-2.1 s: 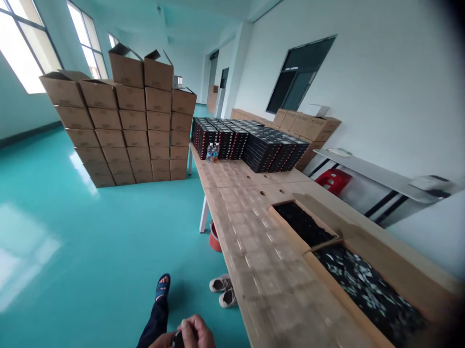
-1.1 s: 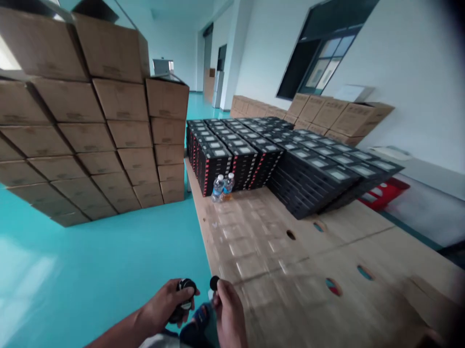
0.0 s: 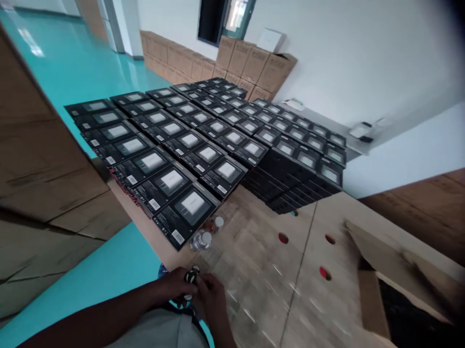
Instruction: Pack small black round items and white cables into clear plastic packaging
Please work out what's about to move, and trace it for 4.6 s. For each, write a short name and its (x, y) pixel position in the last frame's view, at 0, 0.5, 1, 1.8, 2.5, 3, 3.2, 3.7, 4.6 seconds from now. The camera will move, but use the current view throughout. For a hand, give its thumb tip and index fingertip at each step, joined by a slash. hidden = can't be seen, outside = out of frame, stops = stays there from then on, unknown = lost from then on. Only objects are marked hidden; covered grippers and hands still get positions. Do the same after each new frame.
handful of black round discs: (191, 278) (198, 278) (211, 285) (204, 275) (214, 271) (221, 267) (224, 267) (223, 264) (228, 274)
black disc with white label: hidden hidden hidden hidden (228, 256) (233, 228) stops
black disc with white label: hidden hidden hidden hidden hidden hidden hidden (232, 262) (245, 247)
left hand: (198, 289)/(196, 292) (207, 279)/(201, 285) (221, 284)/(216, 291) (215, 271)/(208, 282) (223, 269)/(218, 275) (230, 263)/(226, 270) (231, 261)/(228, 270) (232, 259)/(225, 265) (240, 270)/(235, 276)
right hand: (197, 276)/(195, 282) (217, 286)/(216, 290) (223, 285)/(218, 290) (227, 225)/(227, 232) (235, 251)/(230, 257) (229, 260)/(229, 266) (239, 258)/(236, 265) (241, 257)/(240, 263) (248, 270)/(243, 273)

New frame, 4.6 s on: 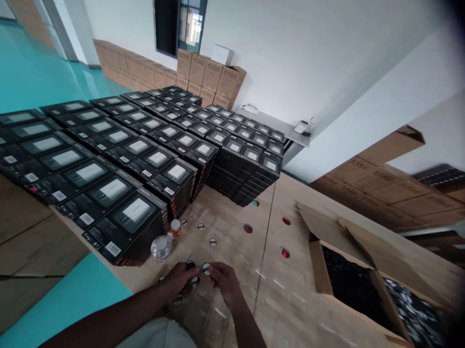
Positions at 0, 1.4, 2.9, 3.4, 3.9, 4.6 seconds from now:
handful of black round discs: (191, 274) (190, 289) (224, 334) (232, 312) (229, 269) (245, 288)
black disc with white label: (206, 269) (228, 253) stops
left hand: (201, 266)/(199, 274) (201, 289)/(197, 295) (235, 329)/(227, 334) (243, 314)/(235, 314) (236, 265)/(231, 271) (256, 286)/(248, 289)
right hand: (208, 265)/(207, 268) (207, 299)/(204, 310) (239, 339)/outside (244, 312)/(239, 318) (251, 270)/(247, 279) (266, 286)/(262, 292)

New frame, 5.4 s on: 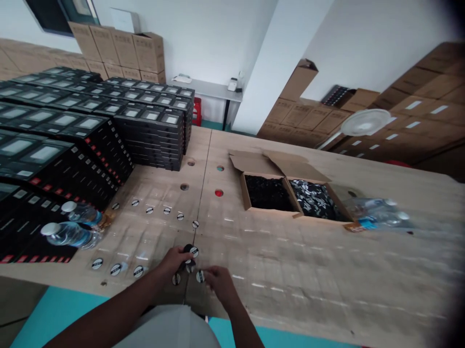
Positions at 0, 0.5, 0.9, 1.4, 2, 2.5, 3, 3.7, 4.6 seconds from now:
handful of black round discs: (190, 257) (195, 263) (188, 261) (185, 257) (185, 250) (193, 234) (202, 229) (199, 233) (214, 277)
black disc with white label: hidden hidden hidden hidden hidden hidden (215, 236) (228, 231) (228, 231)
black disc with white label: hidden hidden hidden hidden hidden hidden hidden (243, 231) (249, 238)
black disc with white label: (200, 276) (197, 291) stops
black disc with white label: hidden (206, 262) (222, 288) hidden hidden (220, 298) stops
left hand: (196, 253)/(193, 257) (202, 264)/(199, 266) (197, 258)/(193, 262) (193, 254)/(189, 258) (192, 247)/(188, 252) (198, 230)/(196, 234) (207, 224)/(204, 230) (204, 228)/(202, 234) (223, 275)/(218, 282)
right hand: (203, 271)/(203, 277) (208, 260)/(207, 267) (226, 283)/(225, 290) (203, 288)/(200, 286) (203, 283)/(201, 281) (204, 229)/(206, 235) (215, 229)/(214, 234) (244, 225)/(240, 231) (230, 269)/(227, 279)

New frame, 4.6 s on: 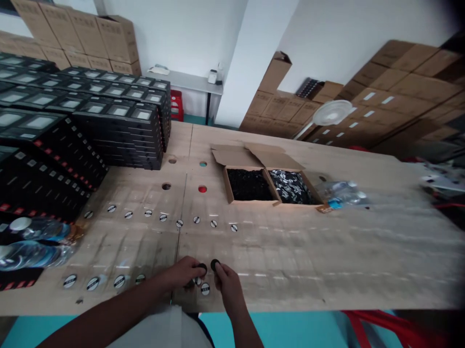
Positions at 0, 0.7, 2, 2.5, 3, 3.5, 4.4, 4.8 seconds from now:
handful of black round discs: (198, 274) (208, 290) (237, 312) (246, 306) (273, 290) (248, 271) (254, 265) (265, 276)
black disc with white label: (215, 265) (225, 290) hidden hidden hidden (249, 294) stops
black disc with white label: hidden hidden (245, 295) (267, 296) stops
left hand: (207, 271)/(203, 278) (218, 285)/(212, 293) (246, 308)/(246, 297) (253, 293)/(252, 291) (283, 280)/(272, 273) (257, 256)/(248, 257) (259, 256)/(254, 252) (272, 268)/(267, 262)
right hand: (215, 263)/(213, 273) (230, 283)/(227, 294) (245, 304)/(243, 302) (281, 296)/(277, 297) (275, 273)/(273, 282) (261, 242)/(257, 242) (276, 245)/(270, 245) (276, 263)/(274, 272)

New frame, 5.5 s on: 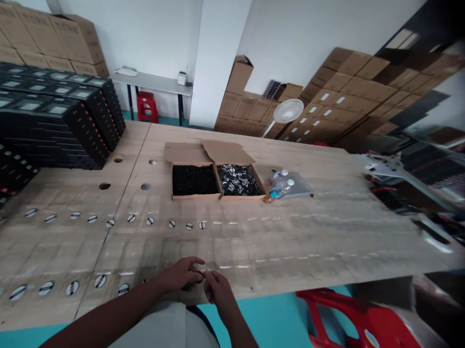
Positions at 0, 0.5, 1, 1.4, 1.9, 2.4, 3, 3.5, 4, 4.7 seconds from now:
handful of black round discs: (192, 278) (188, 284) (187, 282) (182, 262) (186, 265) (182, 270) (189, 293) (207, 294) (254, 310) (255, 280)
black disc with white label: hidden hidden (196, 272) (215, 235) (220, 229) stops
black disc with white label: hidden hidden hidden hidden (199, 254) (235, 231) stops
black disc with white label: (202, 272) (207, 285) (207, 285) (207, 285) (207, 285) (207, 285) (207, 285) (207, 285) (207, 285) hidden
black disc with white label: hidden hidden hidden hidden hidden hidden (216, 285) (245, 281) stops
left hand: (201, 277)/(205, 264) (195, 278)/(199, 272) (197, 278)/(195, 273) (190, 253)/(184, 257) (197, 253)/(192, 259) (188, 260)/(189, 256) (198, 281)/(201, 281) (215, 289)/(215, 279) (261, 299)/(258, 294) (261, 272)/(260, 268)
right hand: (206, 269)/(205, 282) (232, 278)/(234, 286) (198, 269)/(200, 278) (215, 233)/(214, 239) (200, 249)/(204, 255) (230, 237)/(232, 242) (218, 281)/(219, 292) (240, 283)/(243, 296) (271, 281)/(269, 292) (260, 263)/(258, 270)

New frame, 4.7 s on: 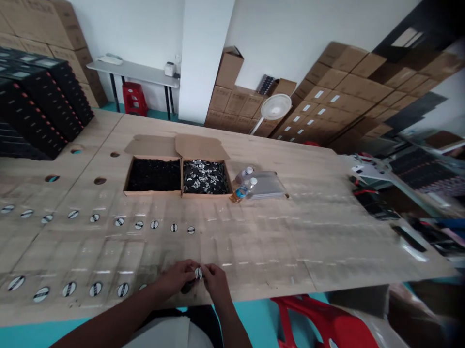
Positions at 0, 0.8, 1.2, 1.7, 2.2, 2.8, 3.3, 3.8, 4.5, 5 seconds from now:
handful of black round discs: (190, 282) (183, 288) (176, 296) (176, 291) (203, 286) (192, 289) (185, 297) (191, 294) (199, 289) (215, 288)
black disc with white label: (198, 273) (214, 224) stops
black disc with white label: hidden hidden hidden hidden (223, 271) (233, 277) (233, 277) (233, 277) (233, 273) hidden
left hand: (197, 273)/(201, 269) (184, 279)/(185, 270) (178, 287)/(180, 278) (183, 278)/(183, 270) (211, 275)/(214, 269) (199, 278)/(199, 273) (189, 283)/(189, 279) (197, 285)/(197, 275) (210, 277)/(209, 279) (224, 286)/(222, 277)
right hand: (200, 263)/(199, 271) (222, 238)/(218, 237) (203, 259)/(204, 261) (230, 233)/(230, 242) (220, 262)/(221, 273) (239, 243)/(235, 240) (232, 224)/(233, 225) (236, 257)/(234, 259) (230, 273)/(229, 273) (226, 275)/(226, 286)

